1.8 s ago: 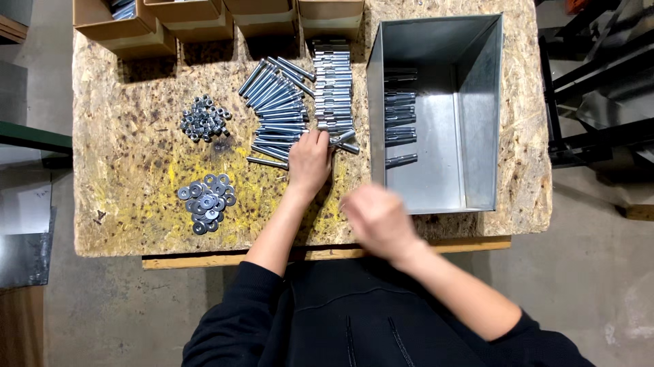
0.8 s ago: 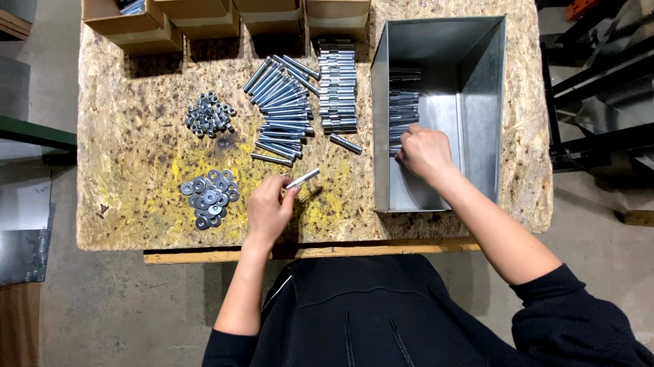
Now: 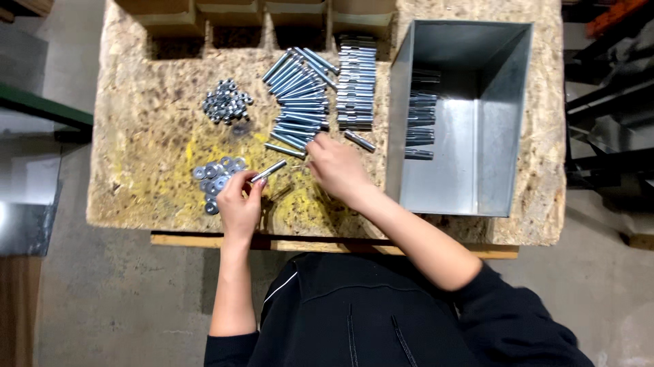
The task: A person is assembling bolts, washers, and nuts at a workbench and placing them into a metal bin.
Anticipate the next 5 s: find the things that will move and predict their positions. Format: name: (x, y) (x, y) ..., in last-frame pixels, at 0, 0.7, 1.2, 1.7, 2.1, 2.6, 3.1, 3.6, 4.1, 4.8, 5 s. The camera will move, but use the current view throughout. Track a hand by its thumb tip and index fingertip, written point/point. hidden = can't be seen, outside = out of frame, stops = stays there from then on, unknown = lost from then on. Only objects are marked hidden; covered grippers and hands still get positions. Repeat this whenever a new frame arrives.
slotted metal sleeve: (269, 171) (250, 183) (268, 189) (313, 194) (310, 179) (283, 161) (268, 154) (277, 152) (305, 145) stops
steel bolt: (285, 151) (283, 164) (305, 186) (314, 195) (304, 179) (276, 159) (262, 151) (272, 150) (299, 144) stops
flat metal washer: hidden hidden hidden hidden (211, 173) (206, 156) (237, 145) (259, 148) (293, 141) stops
hex nut: hidden hidden hidden hidden hidden hidden hidden hidden (238, 94) (261, 115) (282, 130)
left hand: (263, 182)/(258, 176) (240, 192)/(234, 184) (256, 197)/(251, 188) (306, 197)/(302, 181) (218, 173)/(201, 167) (206, 159)/(198, 159) (234, 148)/(233, 143) (263, 153)/(260, 148) (254, 113)/(247, 97) (258, 117)/(263, 119) (281, 130)/(285, 124)
right hand: (310, 168)/(312, 156) (301, 176)/(297, 172) (325, 189)/(312, 180) (327, 187)/(314, 189) (323, 173)/(315, 178) (297, 158)/(289, 160) (283, 154)/(275, 156) (295, 154)/(287, 158) (322, 145)/(314, 148) (320, 145)/(311, 147) (319, 145)/(309, 146)

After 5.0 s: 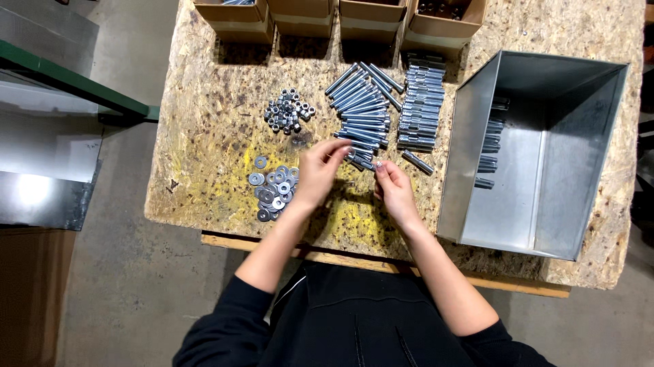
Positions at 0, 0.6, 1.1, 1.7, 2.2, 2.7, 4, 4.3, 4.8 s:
slotted metal sleeve: (366, 163) (362, 169) (360, 172) (362, 171) (361, 171) (365, 172) (488, 183) (468, 194) (469, 191)
steel bolt: (363, 162) (359, 168) (358, 171) (360, 171) (358, 170) (362, 171) (494, 183) hidden hidden
flat metal washer: (354, 157) (349, 166) (349, 168) (348, 169) (346, 166) (351, 167) (509, 186) hidden hidden
hex nut: (348, 149) (345, 166) (345, 169) (345, 169) (342, 166) (346, 167) (515, 188) hidden hidden
left hand: (348, 149)/(352, 143) (345, 165)/(342, 161) (345, 172)/(350, 168) (348, 167)/(345, 165) (346, 169)/(348, 153) (346, 170)/(352, 153) (394, 189)/(399, 194) (367, 184)/(371, 189) (357, 179)/(361, 189)
right hand: (381, 165)/(370, 166) (376, 168)/(367, 168) (376, 170)/(364, 171) (375, 169)/(366, 170) (377, 170)/(367, 171) (380, 171)/(370, 171) (514, 197)/(515, 191) (473, 200)/(475, 197) (470, 191)/(481, 184)

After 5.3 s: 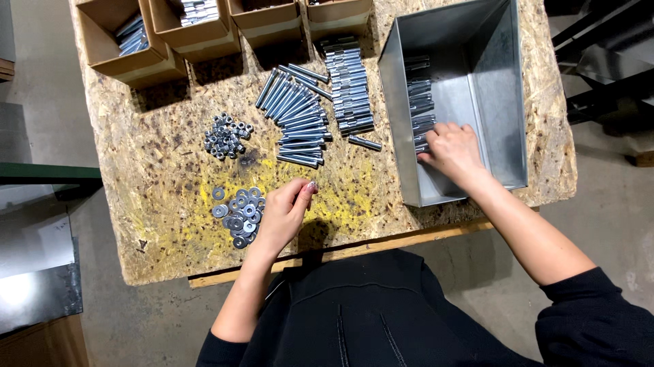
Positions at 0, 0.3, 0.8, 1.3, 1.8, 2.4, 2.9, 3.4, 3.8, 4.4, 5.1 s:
slotted metal sleeve: (365, 143) (365, 143) (358, 151) (342, 166) (342, 155) (354, 151) (350, 156) (333, 174) (333, 172) (350, 171) (332, 187)
steel bolt: (297, 160) (297, 160) (300, 165) (299, 172) (293, 177) (322, 177) (332, 171) (332, 172) (330, 170) (346, 169) (327, 186)
left hand: (311, 185)/(317, 193) (296, 184)/(301, 188) (291, 173)/(289, 163) (296, 176)/(287, 172) (299, 176)/(296, 172) (328, 181)/(328, 167) (328, 187)/(331, 161) (347, 196)/(328, 158) (345, 193)/(317, 158) (263, 199)/(252, 188) (261, 196)/(249, 193)
right hand: (424, 157)/(432, 143) (432, 137)/(433, 141) (356, 165)/(364, 151) (345, 177)/(344, 171) (343, 160)/(339, 151) (351, 153)/(354, 144) (347, 163)/(350, 152) (337, 180)/(328, 174) (349, 180)/(337, 170) (355, 175)/(351, 169) (335, 190)/(330, 183)

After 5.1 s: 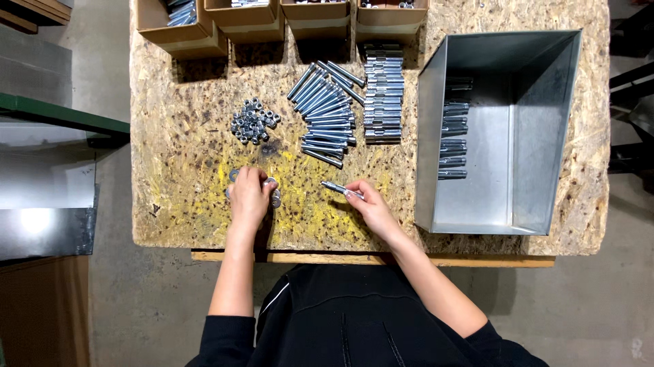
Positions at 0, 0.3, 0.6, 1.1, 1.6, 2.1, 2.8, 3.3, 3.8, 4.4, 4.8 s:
slotted metal sleeve: (346, 192) (344, 192) (341, 190) (341, 182) (346, 184) (350, 177) (349, 185) (345, 183) (347, 186) (347, 186) (358, 192)
steel bolt: (341, 190) (339, 190) (335, 187) (336, 180) (341, 182) (345, 175) (345, 185) (341, 182) (344, 185) (344, 185) (355, 191)
flat metal washer: (270, 182) (272, 183) (294, 172) (318, 176) (326, 176) (331, 168) (329, 182) (329, 180) (333, 183) (331, 182) (343, 186)
hex nut: hidden hidden hidden hidden hidden (323, 167) (323, 181) (322, 178) (327, 182) (327, 181) (339, 185)
left hand: (276, 185)/(264, 180) (280, 183)/(265, 181) (298, 175)/(294, 173) (315, 184)/(318, 177) (281, 126)/(275, 117) (323, 172)/(324, 161) (323, 180)/(325, 181) (322, 178)/(322, 165) (326, 186)/(333, 177) (321, 177)/(323, 157) (339, 183)/(340, 191)
right hand: (349, 195)/(345, 187) (345, 196)/(341, 188) (341, 193)/(337, 186) (343, 186)/(339, 179) (347, 188)/(343, 180) (355, 180)/(351, 174) (354, 187)/(351, 182) (355, 185)/(349, 183) (356, 187)/(351, 183) (355, 187)/(351, 183) (369, 194)/(364, 192)

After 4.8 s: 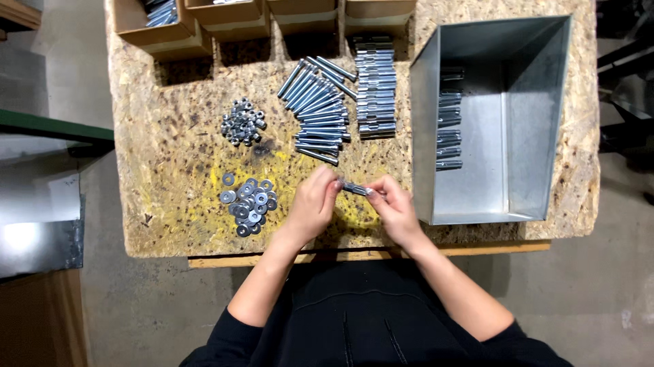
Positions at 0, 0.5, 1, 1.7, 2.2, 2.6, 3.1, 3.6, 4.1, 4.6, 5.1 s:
slotted metal sleeve: (358, 190) (455, 182) (437, 167) (440, 173) (448, 172) stops
steel bolt: (355, 189) (458, 182) hidden hidden hidden hidden hidden hidden hidden hidden hidden
steel bolt: (317, 156) (317, 156) (317, 156) (317, 156) (322, 158) (331, 175) (346, 198) (343, 187) (355, 176) (357, 189) (361, 204)
row of metal sleeves: (375, 88) (375, 88) (375, 88) (375, 88) (375, 88) (375, 88) (379, 90) (379, 99) (380, 122) (380, 135) (381, 147)
left hand: (338, 182)/(340, 190) (379, 201)/(386, 201) (346, 190)/(348, 191) (323, 190)/(326, 193) (303, 169)/(305, 155) (321, 154)/(320, 147) (375, 88)/(369, 59) (390, 55)/(374, 52) (398, 69)/(387, 57) (399, 85)/(385, 68) (399, 93)/(389, 77)
right hand: (368, 191)/(363, 189) (463, 200)/(466, 176) (443, 173)/(442, 179) (446, 176)/(456, 166) (334, 187)/(338, 167) (335, 180)/(342, 177) (363, 203)/(357, 194) (358, 193)/(354, 188) (374, 178)/(368, 173) (377, 188)/(369, 190) (381, 205)/(373, 204)

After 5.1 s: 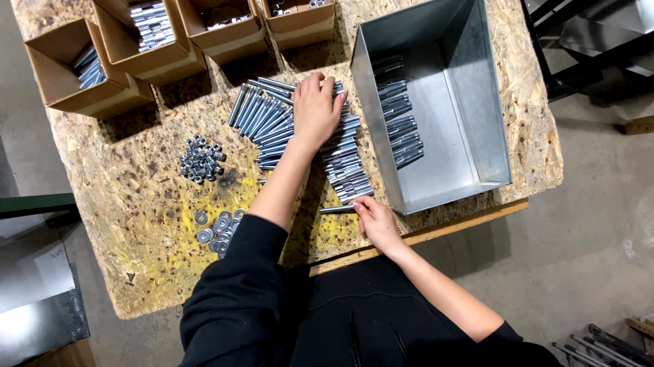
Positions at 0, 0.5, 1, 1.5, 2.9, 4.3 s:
steel bolt: (337, 209) (356, 234) (380, 222) (364, 244) (317, 228) (275, 184)
slotted metal sleeve: hidden (343, 184) (323, 210) (320, 243) (324, 222) (282, 179)
flat metal washer: hidden hidden hidden hidden (220, 220) (264, 177)
left hand: (345, 94)/(332, 81) (339, 188)/(330, 179) (313, 219)/(309, 215) (308, 249)/(303, 244) (229, 219)/(212, 220) (221, 181)/(216, 169)
right hand: (357, 206)/(349, 206) (379, 227)/(367, 225) (404, 219)/(395, 210) (389, 235)/(379, 227) (335, 221)/(327, 218) (296, 181)/(292, 189)

